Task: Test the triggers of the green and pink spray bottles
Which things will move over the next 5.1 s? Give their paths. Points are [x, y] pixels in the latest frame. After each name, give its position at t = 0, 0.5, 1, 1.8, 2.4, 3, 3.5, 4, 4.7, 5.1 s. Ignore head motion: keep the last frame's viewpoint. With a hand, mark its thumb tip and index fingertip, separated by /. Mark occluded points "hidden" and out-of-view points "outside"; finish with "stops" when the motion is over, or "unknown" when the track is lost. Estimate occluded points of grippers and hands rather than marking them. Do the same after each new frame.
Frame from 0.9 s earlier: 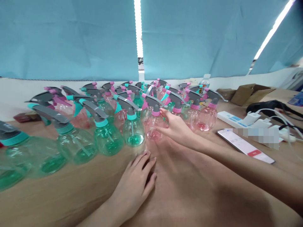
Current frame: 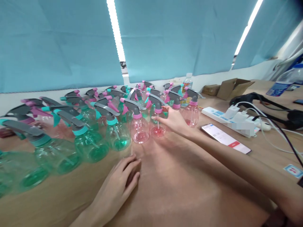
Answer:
pink spray bottle with grey head: [158, 119] [169, 131] [183, 162] [158, 152] stops
left hand: [137, 172]/[142, 163] [160, 159]/[153, 140] [189, 184]/[172, 145] [147, 177]/[148, 158] [147, 175]/[148, 158] [147, 176]/[148, 159] stops
right hand: [153, 117]/[161, 108] [163, 130]/[168, 125] [174, 160]/[172, 140] [149, 133]/[160, 136] [150, 133]/[163, 138] [150, 137]/[156, 137] [154, 142]/[157, 144] [154, 141]/[156, 144] [155, 142]/[152, 143] [153, 144]/[148, 139]

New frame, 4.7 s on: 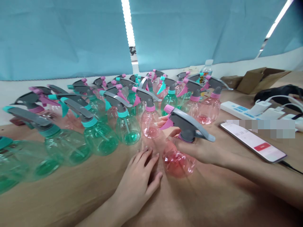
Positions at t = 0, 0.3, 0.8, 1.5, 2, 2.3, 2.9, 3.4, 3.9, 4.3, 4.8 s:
right hand: [172, 138]/[169, 139] [170, 140]/[165, 135] [172, 142]/[169, 138] [170, 138]/[184, 143] [173, 139]/[173, 141] [172, 137]/[164, 132] [168, 135]/[171, 138] [170, 135]/[174, 135] [171, 135]/[172, 137] stops

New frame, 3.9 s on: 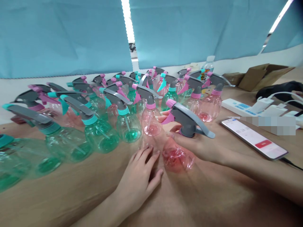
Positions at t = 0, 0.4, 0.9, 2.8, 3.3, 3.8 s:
right hand: [171, 132]/[173, 134] [171, 132]/[173, 134] [171, 131]/[171, 134] [171, 136]/[168, 136] [173, 137]/[173, 139] [170, 138]/[164, 134]

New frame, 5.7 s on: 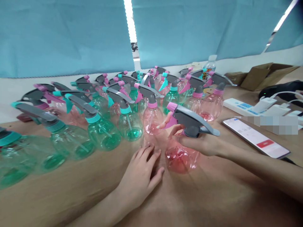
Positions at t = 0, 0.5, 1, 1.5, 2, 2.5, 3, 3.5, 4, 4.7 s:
right hand: [177, 138]/[173, 137] [178, 139]/[185, 141] [173, 137]/[174, 138] [173, 136]/[167, 133] [173, 137]/[168, 134] [176, 137]/[170, 136] [172, 136]/[171, 135] [178, 141]/[185, 142] [176, 141]/[176, 141] [179, 143]/[169, 131]

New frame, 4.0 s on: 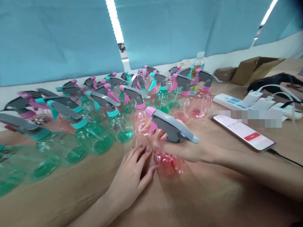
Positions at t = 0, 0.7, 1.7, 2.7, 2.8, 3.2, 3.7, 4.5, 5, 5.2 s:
pink spray bottle with grey head: [170, 151] [169, 151] [175, 131] [162, 109] stops
pink spray bottle with grey head: [184, 103] [184, 103] [184, 103] [184, 103] [184, 103] [184, 103] [183, 102] [195, 115] [159, 170] [137, 188]
left hand: [152, 166]/[154, 156] [153, 165]/[153, 155] [152, 166]/[151, 150] [150, 167]/[150, 151] [150, 167]/[150, 151] [151, 166]/[151, 150] [181, 147]/[180, 137] [186, 144]/[186, 130] [166, 186]/[155, 147] [154, 205]/[144, 161]
right hand: [162, 143]/[161, 143] [163, 144]/[153, 133] [169, 133]/[174, 124] [159, 106]/[164, 103] [158, 107]/[163, 101] [181, 114]/[179, 111] [185, 99]/[188, 92] [189, 115]/[195, 106] [152, 179]/[156, 158] [109, 210]/[115, 167]

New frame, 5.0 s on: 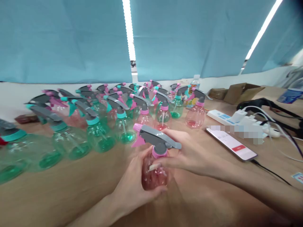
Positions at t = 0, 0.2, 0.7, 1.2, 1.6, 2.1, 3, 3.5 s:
pink spray bottle with grey head: [157, 163] [138, 174] [142, 159] [145, 152] [141, 149] [144, 150] stops
left hand: [161, 183]/[155, 147] [150, 198]/[144, 157] [134, 184]/[135, 163] [133, 182]/[135, 163] stops
right hand: [153, 166]/[156, 152] [121, 180]/[125, 153] [137, 141]/[144, 143] [143, 136]/[151, 142] [138, 136]/[145, 140] [137, 144]/[132, 128] [139, 142]/[143, 138] [146, 146]/[137, 142]

